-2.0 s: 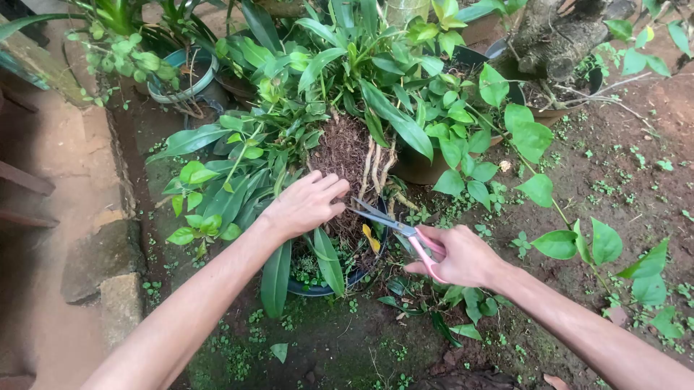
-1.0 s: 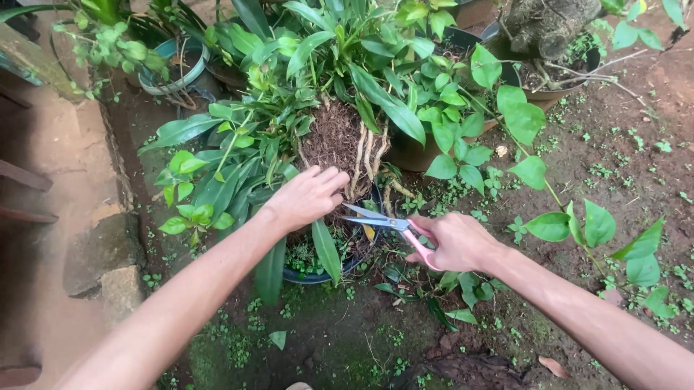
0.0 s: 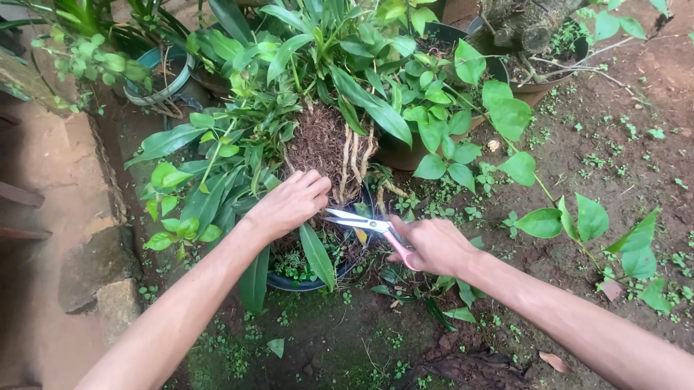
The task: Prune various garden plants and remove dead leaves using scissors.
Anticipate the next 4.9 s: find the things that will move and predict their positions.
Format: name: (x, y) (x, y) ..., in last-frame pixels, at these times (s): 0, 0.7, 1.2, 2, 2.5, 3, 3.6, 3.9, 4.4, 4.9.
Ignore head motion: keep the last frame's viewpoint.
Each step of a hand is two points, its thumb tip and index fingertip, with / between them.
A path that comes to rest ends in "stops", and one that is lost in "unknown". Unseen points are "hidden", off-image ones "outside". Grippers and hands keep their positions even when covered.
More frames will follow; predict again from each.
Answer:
pink-handled scissors: (383, 226) (379, 228) (378, 227) (380, 226) (411, 228) (395, 214) (437, 196) (433, 194) (401, 200) (391, 205)
pale root piece: hidden hidden hidden hidden (328, 195) (315, 165) (397, 236) (388, 363) stops
left hand: (315, 209)/(314, 204) (316, 207)/(316, 205) (310, 205)/(317, 205) (311, 209)/(319, 208) (321, 193)/(320, 190) (313, 167)/(312, 163) (377, 226)/(377, 231) (372, 221)/(344, 236) (320, 190)/(310, 196) (307, 204)/(306, 203)
right hand: (416, 251)/(395, 222) (401, 246)/(392, 213) (405, 248)/(388, 213) (403, 237)/(387, 210) (418, 264)/(423, 220) (401, 241)/(409, 200) (436, 224)/(447, 192) (432, 226)/(443, 189) (403, 230)/(412, 195) (394, 235)/(398, 194)

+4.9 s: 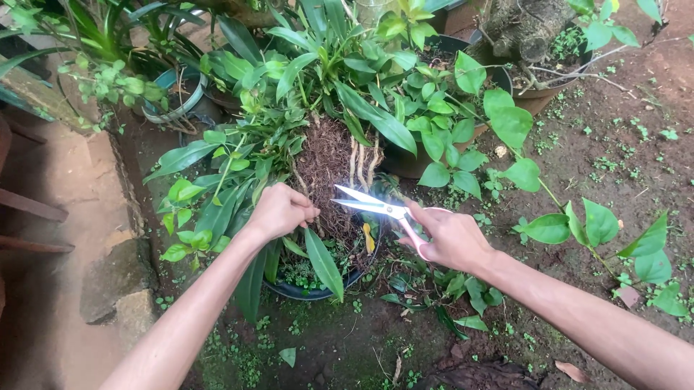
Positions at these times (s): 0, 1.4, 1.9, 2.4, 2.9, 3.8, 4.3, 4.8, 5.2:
pink-handled scissors: (398, 212) (415, 221) (410, 228) (413, 231) (407, 231) (384, 229) (397, 234) (433, 227) (422, 215)
left hand: (316, 212)/(315, 211) (342, 214)/(338, 201) (342, 215)/(342, 207) (346, 214)/(345, 205) (337, 212)/(344, 206) (335, 217)/(341, 210) (336, 225)/(338, 218) (386, 282)/(387, 255) (342, 206)/(338, 196)
right hand: (402, 242)/(405, 201) (419, 250)/(425, 213) (420, 259)/(419, 218) (423, 262)/(424, 220) (423, 259)/(421, 217) (415, 246)/(398, 214) (412, 245)/(414, 218) (441, 256)/(446, 211) (418, 255)/(431, 228)

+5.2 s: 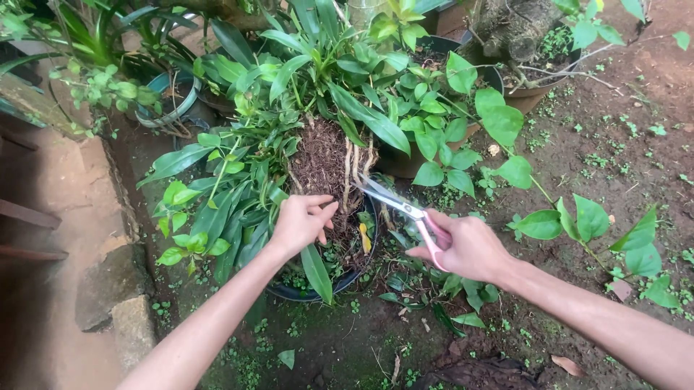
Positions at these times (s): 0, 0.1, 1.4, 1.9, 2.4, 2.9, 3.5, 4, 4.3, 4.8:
pink-handled scissors: (416, 213) (408, 218) (400, 222) (398, 218) (400, 217) (395, 213) (390, 215) (387, 206) stops
left hand: (337, 206)/(333, 196) (336, 204)/(334, 194) (341, 198)/(337, 204) (337, 188)/(340, 169) (325, 190)/(328, 185) (341, 196)/(335, 162) (335, 184)/(332, 184) (326, 176)/(330, 151) (340, 173)/(343, 160) (330, 180)/(332, 175)
right hand: (413, 253)/(425, 226) (402, 260)/(409, 230) (394, 263)/(407, 225) (392, 261)/(401, 226) (393, 258)/(399, 225) (391, 255)/(399, 221) (384, 254)/(392, 220) (381, 243)/(391, 209) (377, 242)/(391, 207) (376, 238)/(388, 203)

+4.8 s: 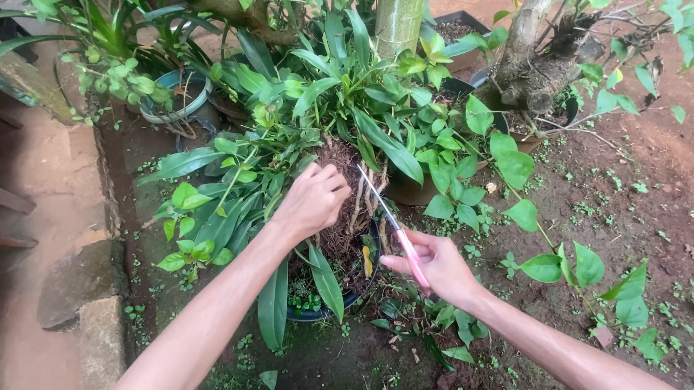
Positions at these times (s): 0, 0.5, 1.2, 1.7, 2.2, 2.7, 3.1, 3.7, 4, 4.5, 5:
pink-handled scissors: (395, 226) (398, 223) (400, 226) (403, 226) (400, 229) (410, 226) (420, 224) (405, 213) (363, 197) (374, 212) (376, 217)
yellow dead leaf: (368, 261) (368, 261) (368, 261) (368, 261) (368, 261) (374, 293) (422, 343) stops
left hand: (342, 199)/(345, 195) (359, 237)/(346, 239) (341, 199)/(348, 196) (361, 227)/(357, 227) (339, 251)/(368, 239) (358, 286)/(361, 283) (391, 292)/(373, 261) (335, 291)/(354, 280) (362, 322)/(379, 312) (412, 388)/(414, 364) (330, 336)/(320, 334)
right hand: (386, 262)/(396, 228) (389, 259)/(403, 229) (390, 260)/(401, 230) (393, 262)/(406, 232) (392, 265)/(400, 235) (401, 263)/(403, 237) (412, 260)/(413, 233) (396, 252)/(399, 219) (359, 242)/(358, 211) (379, 259)/(376, 215) (370, 249)/(381, 248)

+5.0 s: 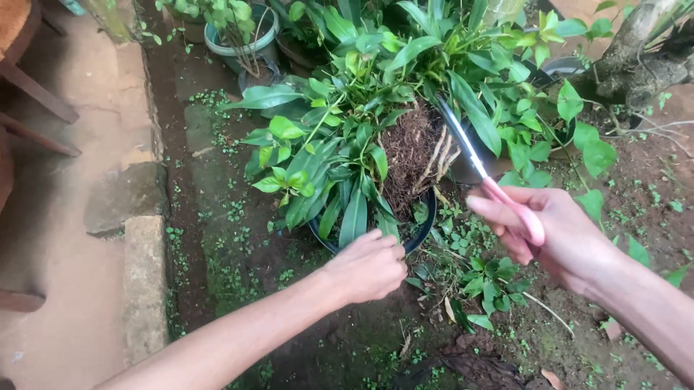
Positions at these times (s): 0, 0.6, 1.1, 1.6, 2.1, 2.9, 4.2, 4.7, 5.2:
pink-handled scissors: (484, 177) (387, 224) (349, 224) (329, 209) (365, 194) (375, 201) (357, 191) stops
green leafy sprig: (285, 182) (285, 182) (260, 146) (240, 123) (285, 117) (293, 120) (310, 184) (311, 175) (312, 182)
left hand: (394, 279)/(383, 276) (274, 220)/(252, 212) (253, 167)/(258, 161) (215, 141)/(235, 145) (269, 149)/(280, 146) (268, 136)/(281, 137) (297, 180)/(307, 171) (290, 185)/(303, 165) (302, 176)/(311, 170)
right hand: (479, 202)/(474, 207) (406, 267)/(398, 250) (353, 257)/(361, 243) (340, 243)/(336, 229) (376, 225)/(368, 216) (392, 238)/(377, 224) (366, 218)/(360, 214) (363, 223)/(361, 212) (364, 229)/(361, 209)

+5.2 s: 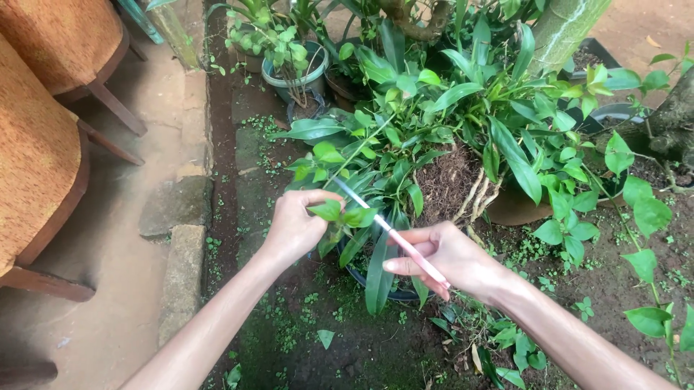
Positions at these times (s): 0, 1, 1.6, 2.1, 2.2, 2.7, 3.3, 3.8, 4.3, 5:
pink-handled scissors: (385, 225) (517, 186) (519, 211) (526, 243) (528, 242) (531, 251) (544, 229) (507, 216) (474, 203) (472, 201)
green leafy sprig: (343, 214) (533, 171) (491, 219) (493, 255) (497, 254) (492, 265) (511, 254) (489, 234) hidden hidden
left hand: (335, 208)/(344, 202) (502, 196)/(490, 186) (488, 253)/(470, 235) (511, 321)/(498, 318) (517, 328)/(511, 324) (532, 322)/(533, 324) (491, 292)/(489, 298) (403, 191)/(398, 196) (323, 193)/(323, 192) (394, 209)/(377, 199)
right hand: (390, 267)/(388, 244) (490, 243)/(480, 210) (510, 272)/(510, 231) (518, 288)/(521, 250) (521, 283)/(526, 249) (520, 288)/(525, 263) (522, 268)/(539, 246) (490, 257)/(511, 226) (463, 240)/(477, 210) (459, 236)/(472, 210)

